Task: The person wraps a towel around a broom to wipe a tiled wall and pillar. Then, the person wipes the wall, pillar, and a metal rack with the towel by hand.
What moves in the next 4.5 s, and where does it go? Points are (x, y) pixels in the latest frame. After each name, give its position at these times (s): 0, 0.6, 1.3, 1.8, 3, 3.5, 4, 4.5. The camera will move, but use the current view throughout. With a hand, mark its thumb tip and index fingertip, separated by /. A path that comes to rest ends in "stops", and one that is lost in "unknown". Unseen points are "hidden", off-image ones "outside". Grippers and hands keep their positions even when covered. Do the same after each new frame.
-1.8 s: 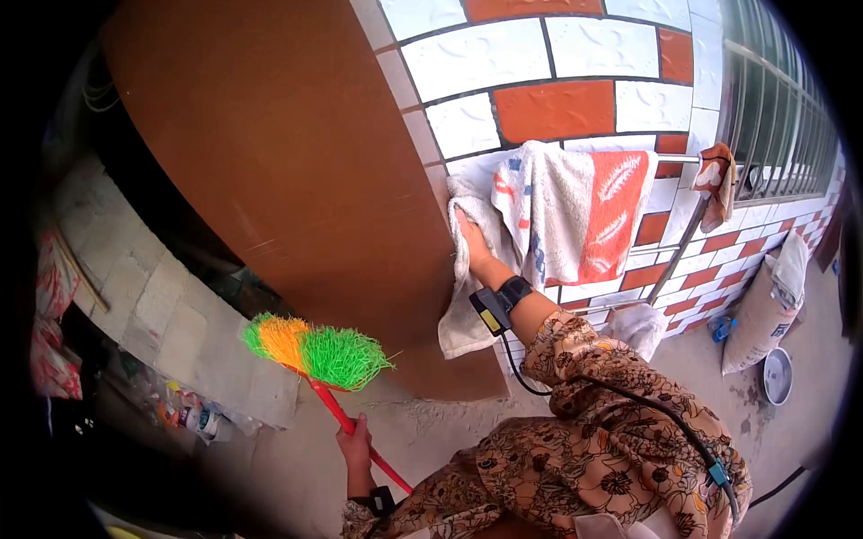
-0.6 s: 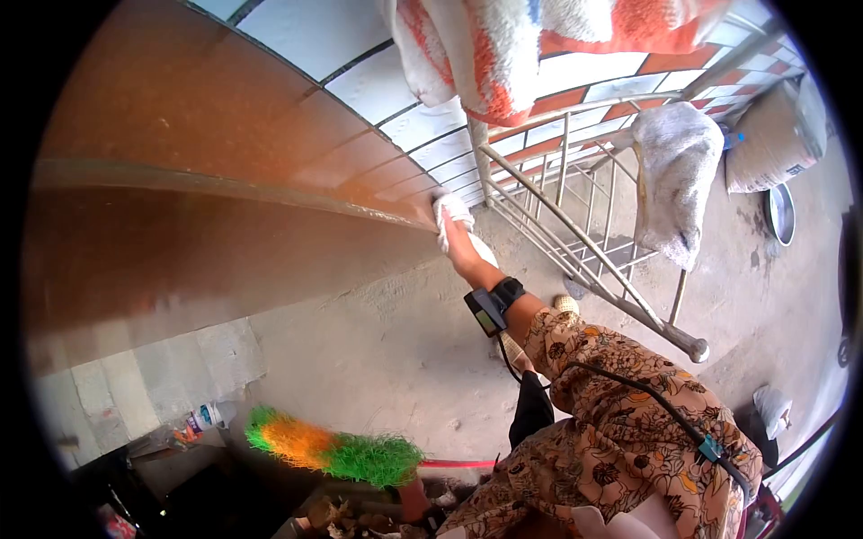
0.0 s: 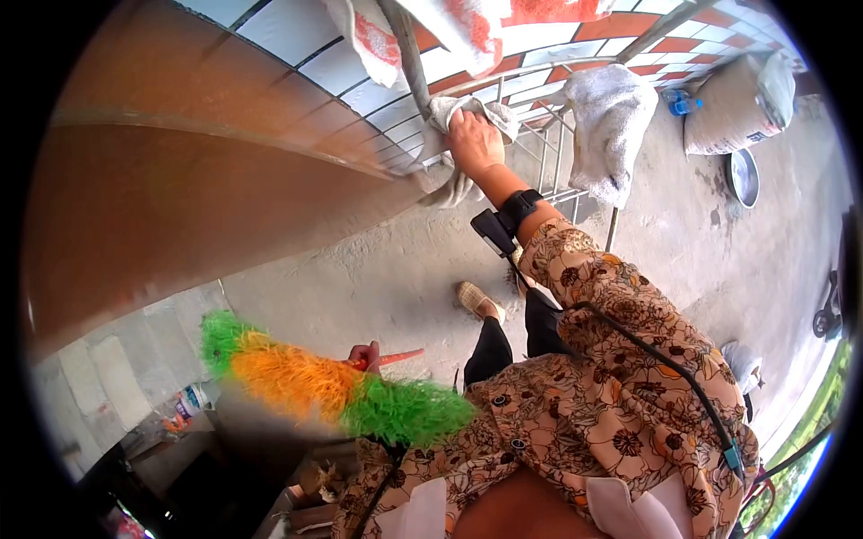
green and orange broom with red handle: (324, 381) (356, 227) (301, 198) (213, 268) stops
dirty off-white towel: (456, 141) (516, 176) (565, 150) (542, 221) (473, 154) (467, 254) stops
pale grey-white towel: (608, 128) (608, 128) (608, 128) (608, 128) (384, 207) (378, 239) (384, 155) (532, 137)
left hand: (372, 343)/(371, 350) (393, 242)/(394, 255) (416, 232)/(407, 234) (422, 187)/(386, 171) (408, 230)/(379, 210) (347, 236)/(331, 226) (432, 211)/(379, 170) (427, 232)/(416, 234)
right hand: (451, 133)/(457, 127) (527, 170)/(542, 144) (561, 112)/(559, 97) (586, 241)/(563, 197) (486, 159)/(490, 140) (405, 253)/(398, 230) (405, 131)/(388, 108) (547, 133)/(545, 115)

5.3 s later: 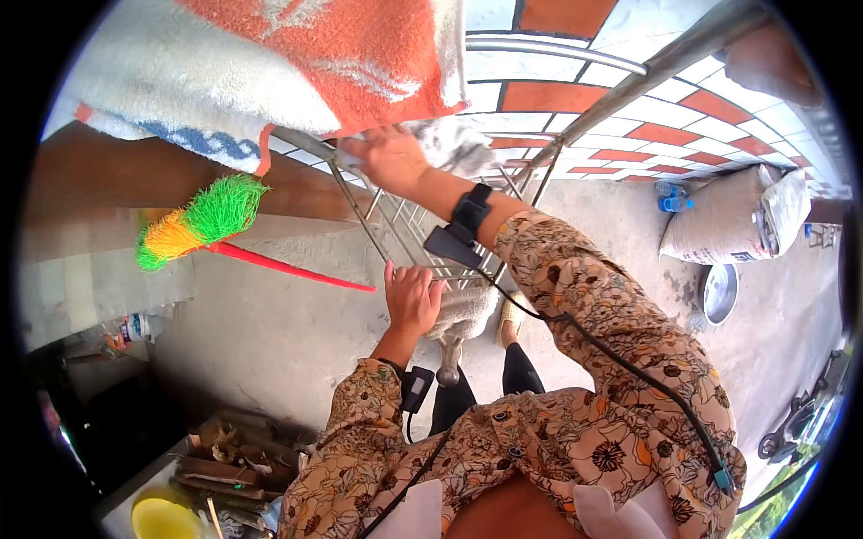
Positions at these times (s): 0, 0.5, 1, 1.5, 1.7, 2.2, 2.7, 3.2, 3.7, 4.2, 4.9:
pale grey-white towel: (438, 146) (447, 168) (370, 155) (507, 226) (528, 377) (565, 219) (549, 198) (524, 173) (529, 175) (548, 221) (556, 324)
metal rack: (431, 222) (431, 222) (431, 222) (431, 222) (431, 222) (431, 222) (431, 222) (431, 222) (431, 222) (450, 233) (478, 298)
left hand: (442, 282)/(429, 279) (434, 279)/(423, 278) (436, 277)/(424, 275) (441, 278)/(428, 278) (441, 280)/(429, 279) (443, 277)/(433, 279) (442, 278)/(432, 280) (443, 280)/(432, 279) (446, 283)/(433, 270) (425, 306)/(408, 296) (421, 341)/(404, 320)
right hand: (371, 157)/(359, 139) (485, 158)/(488, 141) (407, 168)/(402, 148) (533, 261)/(532, 247) (527, 354)/(525, 342) (508, 227)/(511, 206) (521, 206)/(527, 198) (507, 170)/(514, 158) (511, 188)/(524, 171) (517, 242)/(513, 240) (546, 330)/(545, 325)

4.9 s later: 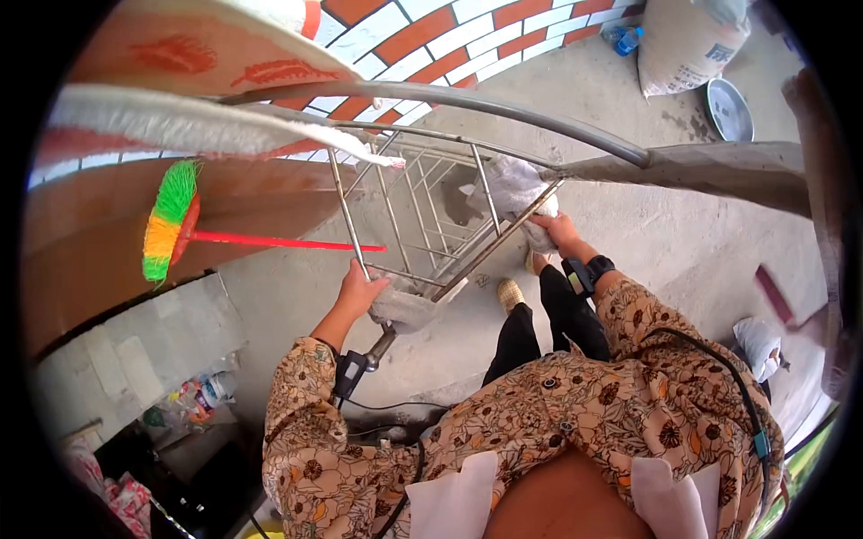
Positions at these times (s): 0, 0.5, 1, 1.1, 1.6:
pale grey-white towel: (516, 193) (618, 168) (493, 214) (496, 221) (485, 323)
metal rack: (431, 209) (439, 221) (472, 314) (474, 341) (448, 391)
left hand: (388, 278)/(365, 263) (403, 257)/(374, 229) (470, 303)/(458, 278) (455, 356)/(416, 343) (502, 433)/(493, 452)
right hand: (535, 215)/(537, 212) (651, 159)/(639, 139) (491, 214)/(494, 194) (500, 234)/(492, 200) (483, 369)/(458, 367)

